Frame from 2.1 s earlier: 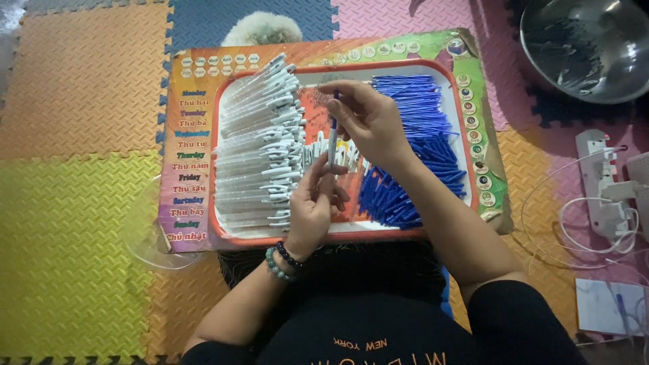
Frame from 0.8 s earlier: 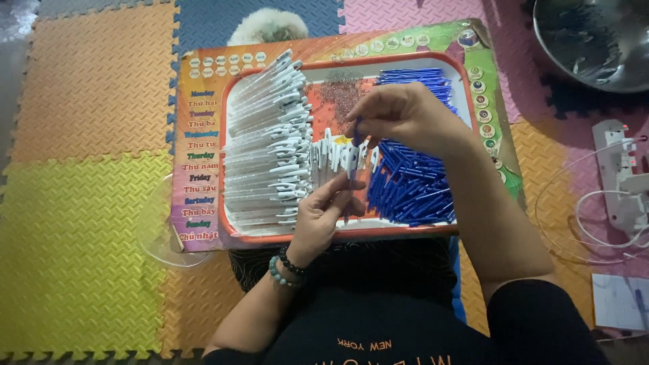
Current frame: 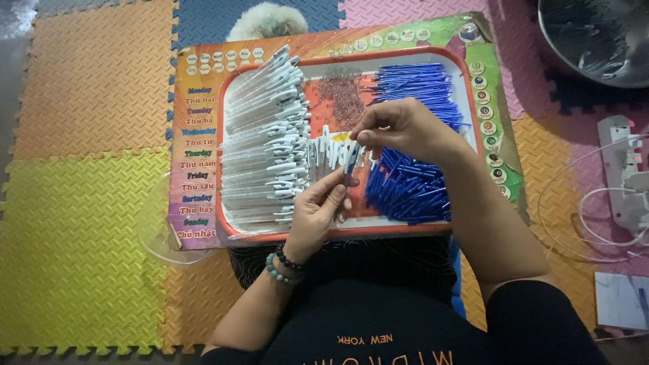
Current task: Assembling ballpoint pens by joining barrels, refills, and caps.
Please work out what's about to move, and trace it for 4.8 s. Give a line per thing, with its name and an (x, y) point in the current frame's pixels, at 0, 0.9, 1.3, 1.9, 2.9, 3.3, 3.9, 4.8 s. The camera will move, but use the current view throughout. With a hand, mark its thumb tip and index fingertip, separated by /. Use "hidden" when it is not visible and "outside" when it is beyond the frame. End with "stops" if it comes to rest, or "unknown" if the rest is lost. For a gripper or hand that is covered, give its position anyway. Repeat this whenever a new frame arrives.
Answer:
clear pen barrel with white clip: (349, 170) (351, 171) (351, 171) (354, 174) (349, 169) (195, 152) (159, 217) hidden
blue pen plunger cap: (356, 145) hidden hidden hidden (358, 138) (162, 121) hidden hidden
left hand: (339, 186)/(344, 165) (343, 187)/(347, 168) (343, 188)/(348, 167) (342, 192)/(350, 173) (341, 189)/(347, 169) (222, 168)/(210, 154) (160, 220)/(144, 216) (336, 190)/(335, 165)
right hand: (359, 135)/(358, 136) (355, 133)/(364, 145) (353, 131)/(370, 149) (363, 147)/(366, 149) (368, 118)/(362, 131) (360, 119)/(365, 115) (396, 108)/(400, 104) (366, 124)/(367, 117)

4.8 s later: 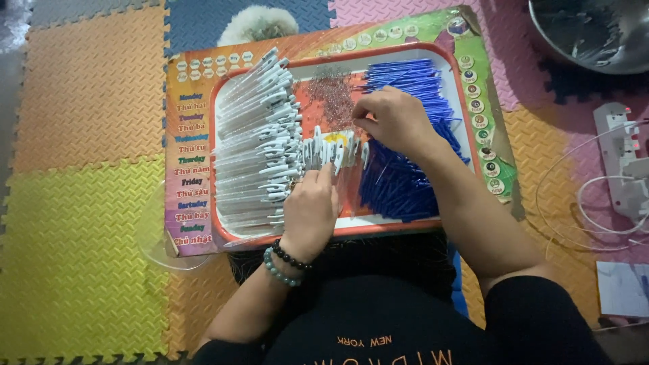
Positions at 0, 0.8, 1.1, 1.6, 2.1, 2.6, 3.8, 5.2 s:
clear pen barrel with white clip: (336, 167) (335, 167) (338, 166) (342, 171) (348, 173) (347, 173) (342, 172) (350, 174)
thin blue ink refill: hidden hidden hidden hidden (382, 91) (360, 118) hidden hidden
left hand: (331, 190)/(329, 166) (334, 186)/(333, 161) (336, 187)/(336, 160) (347, 190)/(342, 168) (353, 191)/(345, 169) (353, 192)/(348, 169) (348, 192)/(339, 169) (350, 191)/(348, 167)
right hand: (359, 124)/(359, 117) (348, 121)/(346, 128) (360, 110)/(355, 116) (421, 110)/(419, 108) (394, 92)/(378, 85) (359, 121)/(352, 115) (370, 164)/(367, 160) (363, 127)/(363, 124)

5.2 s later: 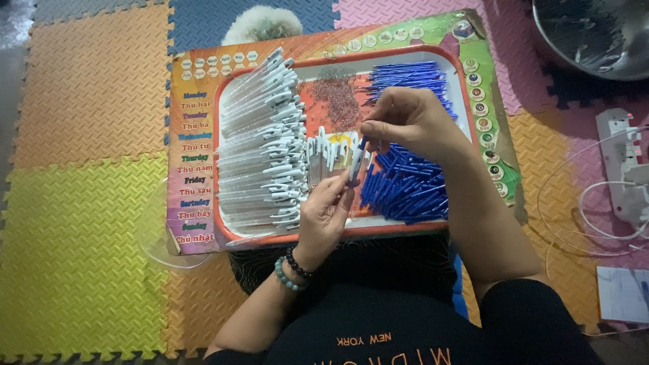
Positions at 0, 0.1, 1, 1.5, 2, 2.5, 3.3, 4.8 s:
clear pen barrel with white clip: (353, 172) (354, 172) (353, 177) (353, 175) (349, 171) (349, 172) (351, 173) (90, 186)
blue pen plunger cap: (363, 143) (363, 143) (358, 153) (360, 154) (355, 147) hidden hidden (65, 160)
left hand: (353, 190)/(352, 165) (353, 189)/(353, 165) (352, 190)/(354, 171) (352, 190)/(353, 169) (349, 189)/(349, 165) (350, 189)/(349, 167) (348, 189)/(351, 169) (107, 196)/(95, 184)
right hand: (367, 126)/(367, 123) (367, 126)/(365, 125) (363, 140)/(350, 142) (364, 145)/(364, 136) (361, 139)/(354, 137) (359, 141)/(364, 143) (360, 141)/(355, 145) (365, 131)/(365, 127)

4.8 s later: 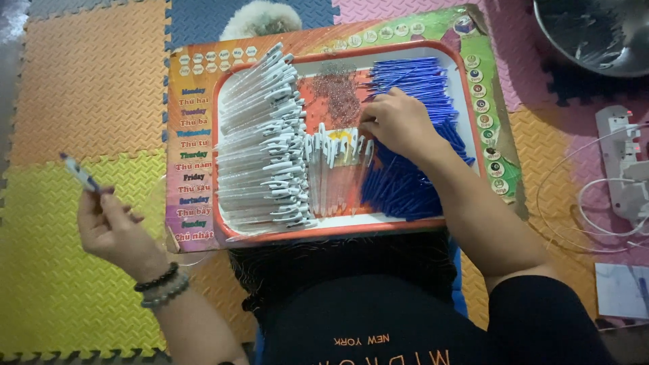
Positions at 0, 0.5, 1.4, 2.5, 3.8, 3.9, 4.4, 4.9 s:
clear pen barrel with white clip: (89, 182) (156, 218) hidden hidden hidden hidden hidden hidden
left hand: (106, 193)/(94, 180) (135, 220)/(113, 218) (357, 191)/(349, 189) (355, 188)/(356, 165) (354, 188)/(357, 169) (354, 188)/(356, 166) (354, 189)/(350, 162) (354, 192)/(353, 166)
right hand: (366, 129)/(366, 125) (366, 132)/(366, 124) (367, 103)/(366, 96) (370, 125)/(371, 117) (414, 113)/(413, 106) (412, 117)/(412, 109) (405, 109)/(404, 96) (365, 135)/(364, 135)

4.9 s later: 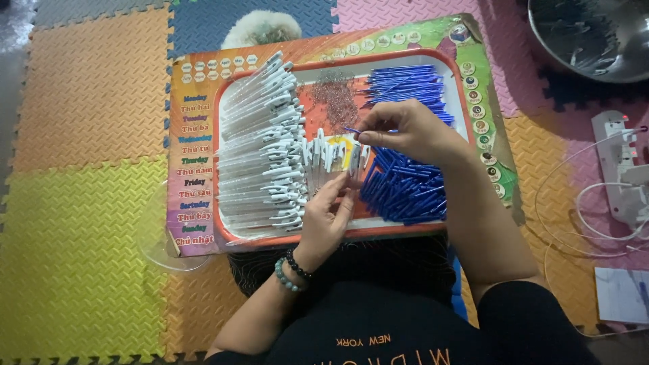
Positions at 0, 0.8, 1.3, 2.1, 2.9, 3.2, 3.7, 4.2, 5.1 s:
thin blue ink refill: (361, 133) (372, 126) hidden hidden hidden hidden hidden hidden hidden
right hand: (362, 139)/(361, 138) (377, 120)/(378, 119) (374, 126)/(379, 130) (375, 143)/(371, 141) (372, 138)/(369, 135) (374, 132)/(370, 133) (369, 137)/(369, 127) (373, 124)/(364, 116) (368, 140)/(362, 140)

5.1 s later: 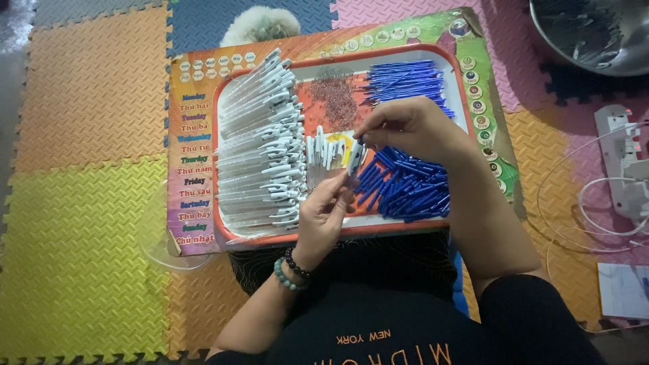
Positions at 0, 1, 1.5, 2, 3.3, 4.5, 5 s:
clear pen barrel with white clip: (352, 167) (354, 169) (309, 187) (112, 208) hidden hidden hidden
left hand: (349, 191)/(349, 166) (353, 192)/(352, 168) (318, 202)/(311, 178) (128, 216)/(121, 210) (351, 191)/(351, 165) (358, 196)/(356, 170) (352, 193)/(347, 162)
right hand: (367, 136)/(361, 137) (363, 140)/(367, 144) (374, 103)/(374, 102) (361, 129)/(364, 124) (368, 137)/(364, 133) (368, 136)/(361, 133) (407, 121)/(407, 114)

